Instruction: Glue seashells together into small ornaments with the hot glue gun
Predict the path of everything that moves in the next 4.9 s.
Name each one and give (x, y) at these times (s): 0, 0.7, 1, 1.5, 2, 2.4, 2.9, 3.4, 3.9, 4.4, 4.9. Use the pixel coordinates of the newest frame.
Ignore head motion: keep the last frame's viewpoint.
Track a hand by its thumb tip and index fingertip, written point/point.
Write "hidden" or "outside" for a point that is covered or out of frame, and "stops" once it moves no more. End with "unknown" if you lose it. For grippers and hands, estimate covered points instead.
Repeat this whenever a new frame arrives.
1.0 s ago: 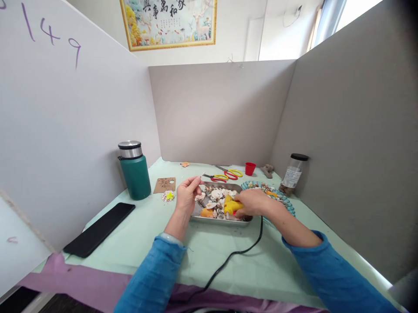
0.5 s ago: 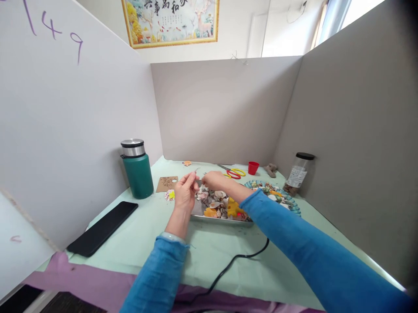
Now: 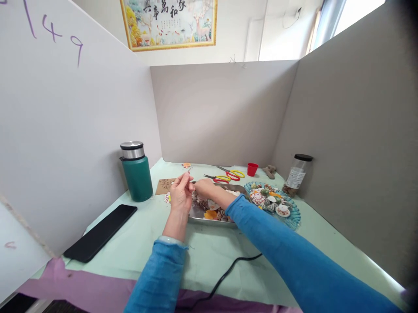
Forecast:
small gray-white shell ornament: (189, 171) (212, 181) (220, 183) stops
left hand: (190, 173)/(188, 173) (214, 182)/(212, 183) (219, 185)/(217, 186) (220, 188)/(219, 190) (221, 188)/(219, 190) (220, 188)/(219, 189) (215, 184)/(216, 186) (218, 185)/(218, 189) (217, 184)/(218, 191) (220, 187)/(221, 184) (217, 185)/(218, 186)
right hand: (199, 193)/(196, 192) (231, 183)/(227, 180) (228, 184)/(226, 180) (228, 186)/(224, 182) (226, 187)/(222, 183) (225, 188)/(221, 183) (228, 187)/(225, 185) (228, 188)/(226, 188) (229, 188)/(226, 190) (227, 188)/(228, 192) (228, 190)/(225, 188)

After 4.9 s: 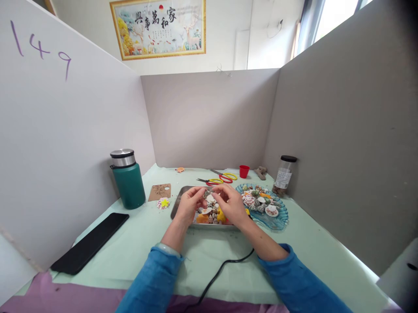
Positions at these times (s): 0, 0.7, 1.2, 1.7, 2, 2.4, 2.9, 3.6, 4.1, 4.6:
left hand: (205, 190)/(207, 190) (209, 194)/(209, 193) (209, 193)/(208, 194) (208, 191)/(208, 197) (209, 191)/(208, 196) (211, 194)/(209, 194) (207, 192)/(207, 196) (207, 191)/(206, 201) (208, 190)/(205, 205) (209, 192)/(209, 193)
right hand: (216, 194)/(213, 192) (219, 189)/(217, 192) (219, 190)/(217, 195) (218, 191)/(217, 196) (218, 191)/(218, 197) (220, 190)/(220, 197) (218, 192)/(216, 194) (216, 194)/(216, 198) (217, 193)/(219, 202) (221, 190)/(221, 200)

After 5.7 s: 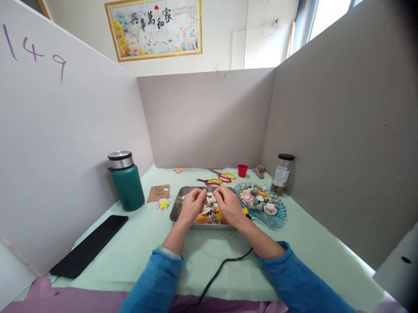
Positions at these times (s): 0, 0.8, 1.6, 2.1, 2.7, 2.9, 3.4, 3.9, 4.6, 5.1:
yellow hot glue gun: (221, 216) (221, 216) (221, 216) (221, 216) (221, 216) (221, 216) (221, 216) (221, 216) (241, 180) (253, 179)
small gray-white shell ornament: (210, 193) (207, 193) (210, 191) (226, 186) (257, 195) (257, 196) (258, 196) (256, 192) hidden hidden
left hand: (207, 190)/(205, 200) (205, 190)/(202, 203) (209, 194)/(207, 195) (211, 194)/(209, 192) (212, 194)/(208, 197) (211, 194)/(209, 197) (211, 195)/(209, 197) (192, 194)/(192, 193) (192, 190)/(195, 191) (228, 201)/(228, 200)
right hand: (216, 192)/(217, 198) (215, 193)/(213, 200) (217, 192)/(215, 195) (232, 187)/(230, 189) (263, 199)/(261, 200) (263, 201)/(261, 202) (264, 201)/(261, 203) (262, 190)/(258, 191) (238, 191)/(234, 184) (241, 186)/(240, 186)

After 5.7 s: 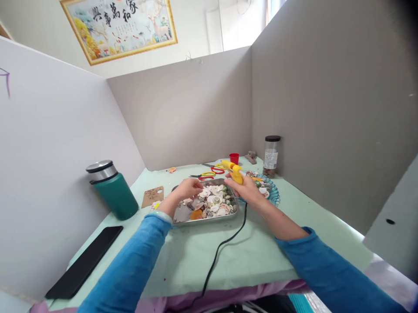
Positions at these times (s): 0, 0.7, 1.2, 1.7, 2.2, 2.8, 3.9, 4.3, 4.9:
yellow hot glue gun: (233, 170) (221, 172) (212, 172) (216, 170) (215, 177) (219, 177) (218, 178) (219, 179) (213, 188)
small pale seashell: hidden (217, 185) (204, 185) (205, 188) (197, 185) (200, 186) (206, 190) (197, 185) (192, 184)
left hand: (202, 192)/(203, 191) (214, 188)/(216, 188) (205, 188)/(203, 187) (205, 190)/(203, 190) (196, 187)/(196, 187) (200, 190)/(198, 190) (206, 193)/(207, 193) (197, 187)/(196, 188) (190, 185)/(188, 185)

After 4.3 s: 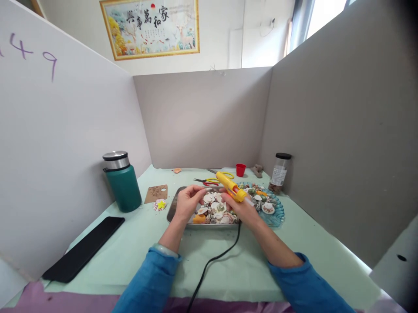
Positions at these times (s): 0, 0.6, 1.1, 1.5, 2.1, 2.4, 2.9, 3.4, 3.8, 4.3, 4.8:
yellow hot glue gun: (231, 186) (224, 195) (223, 195) (229, 187) (232, 188) (230, 188) (220, 199) stops
small pale seashell: (207, 189) (203, 187) (202, 186) (209, 191) (216, 196) (210, 192) (199, 186) stops
left hand: (207, 190)/(205, 192) (201, 187)/(198, 187) (201, 188)/(199, 187) (205, 191)/(204, 191) (213, 198)/(213, 197) (208, 193)/(208, 193) (198, 187)/(197, 187) stops
right hand: (222, 195)/(221, 192) (218, 203)/(216, 203) (217, 204)/(214, 204) (219, 197)/(218, 195) (221, 195)/(221, 196) (221, 195)/(220, 196) (217, 206)/(217, 207) (217, 206)/(217, 206) (217, 205)/(216, 206) (217, 205)/(218, 208) (218, 205)/(221, 210)

